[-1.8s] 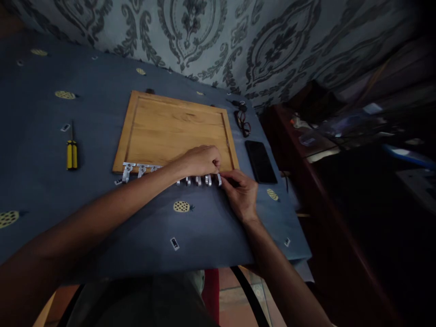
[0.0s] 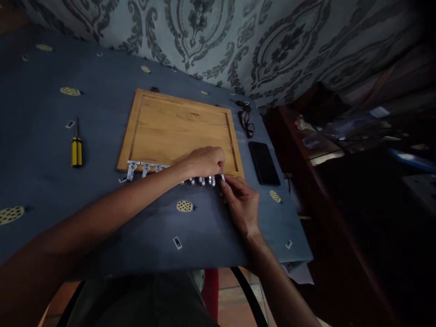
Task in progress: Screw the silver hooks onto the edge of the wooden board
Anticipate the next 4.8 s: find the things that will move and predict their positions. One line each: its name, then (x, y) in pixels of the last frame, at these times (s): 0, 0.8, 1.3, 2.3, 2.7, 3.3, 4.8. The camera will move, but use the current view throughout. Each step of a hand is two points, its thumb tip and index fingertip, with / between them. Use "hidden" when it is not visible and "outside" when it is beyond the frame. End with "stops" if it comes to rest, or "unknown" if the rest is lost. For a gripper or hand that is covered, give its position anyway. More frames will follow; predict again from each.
yellow and black screwdriver: (77, 146) (77, 146) (77, 146) (77, 146) (68, 156) (249, 134) (251, 149)
left hand: (215, 170)/(220, 172) (216, 170)/(221, 172) (216, 170)/(221, 173) (75, 120)/(103, 128) (36, 144)/(76, 148) (237, 143)/(267, 117) (249, 152)/(265, 138)
right hand: (220, 181)/(216, 177) (219, 181)/(226, 172) (219, 181)/(225, 173) stops

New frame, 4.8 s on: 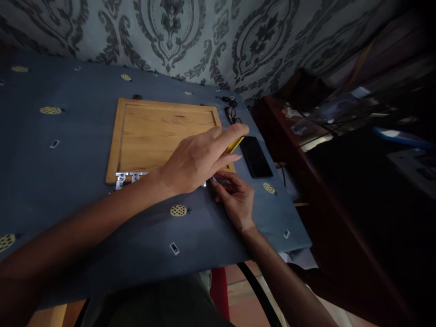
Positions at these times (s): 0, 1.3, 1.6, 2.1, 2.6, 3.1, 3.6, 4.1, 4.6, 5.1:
yellow and black screwdriver: (232, 148) (234, 147) (238, 144) (240, 146) (234, 144) (235, 146) (227, 144) (235, 161) (245, 154) (242, 154)
left hand: (230, 151)/(244, 136) (234, 145)/(240, 140) (234, 144)/(245, 138) (240, 149)/(245, 144) (240, 146)/(242, 140) (241, 147)/(246, 143) (241, 146)/(251, 147) (242, 147)/(252, 147) (251, 152)/(257, 151) (250, 153)/(253, 152)
right hand: (211, 180)/(214, 175) (208, 180)/(213, 188) (208, 179)/(213, 188) (209, 180)/(213, 188) (208, 178)/(213, 187) (209, 178)/(213, 187) (211, 178)/(212, 186) (211, 177)/(210, 182) (211, 178)/(214, 185) (211, 179)/(214, 185)

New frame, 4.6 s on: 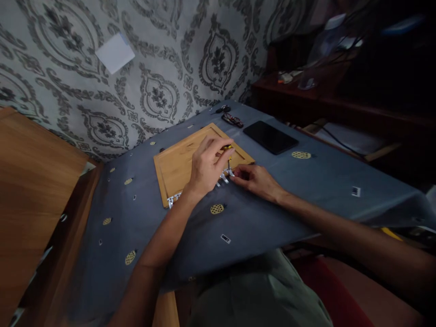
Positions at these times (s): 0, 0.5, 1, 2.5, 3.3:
silver hook: (232, 174) (230, 172) (223, 177) stops
left hand: (229, 147)/(233, 144) (230, 147)/(233, 146) (226, 146)/(230, 148) (225, 148)/(237, 135) (230, 144)/(239, 139)

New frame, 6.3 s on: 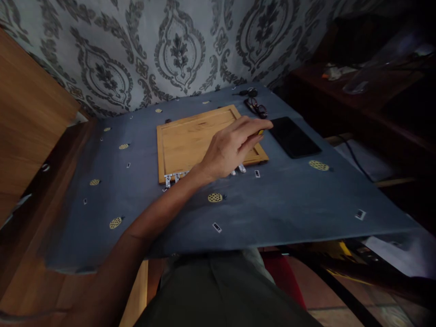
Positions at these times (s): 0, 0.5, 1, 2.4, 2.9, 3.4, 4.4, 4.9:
left hand: (262, 133)/(272, 127) (264, 132)/(274, 128) (262, 134)/(271, 127) (263, 134)/(267, 127) (261, 133)/(263, 129) (257, 132)/(268, 128) (260, 131)/(269, 127) (262, 132)/(261, 130)

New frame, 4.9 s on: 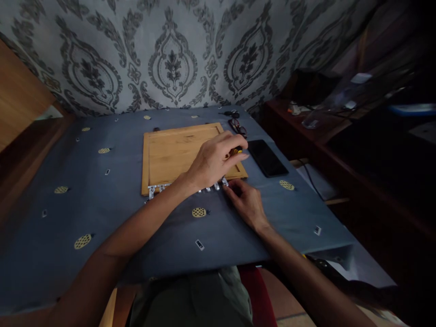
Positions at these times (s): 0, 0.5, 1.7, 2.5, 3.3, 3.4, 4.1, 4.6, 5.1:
left hand: (245, 154)/(244, 151) (243, 151)/(244, 152) (241, 153)/(244, 155) (238, 154)/(245, 154) (237, 153)/(248, 151) (238, 153)/(249, 152) (235, 142)/(246, 140) (234, 147)/(244, 146) (234, 146)/(245, 147)

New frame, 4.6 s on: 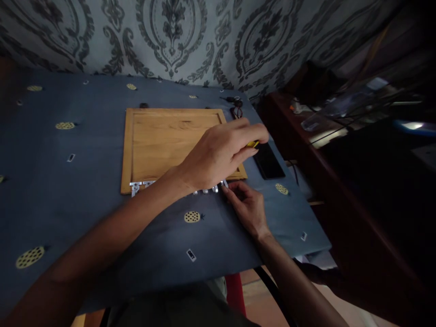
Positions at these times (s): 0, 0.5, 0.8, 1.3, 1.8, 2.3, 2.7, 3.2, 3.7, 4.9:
yellow and black screwdriver: (251, 146) (256, 148) (256, 141) (266, 149) (269, 157) (267, 157) (266, 157) (264, 161) (262, 160) (261, 154)
left hand: (251, 146)/(265, 146) (252, 145)/(267, 149) (256, 140)/(273, 138) (262, 166)/(262, 158) (249, 222)/(244, 228) (239, 216)/(237, 213) (237, 216)/(236, 213) (236, 216)/(237, 212) (231, 211)/(236, 201) (275, 153)/(264, 157)
right hand: (221, 185)/(224, 193) (222, 187)/(223, 193) (232, 181)/(231, 179) (248, 158)/(255, 141) (253, 162)/(266, 149) (252, 163)/(265, 150) (252, 162)/(263, 151) (249, 166)/(259, 152) (252, 167)/(253, 152) (228, 189)/(225, 192)

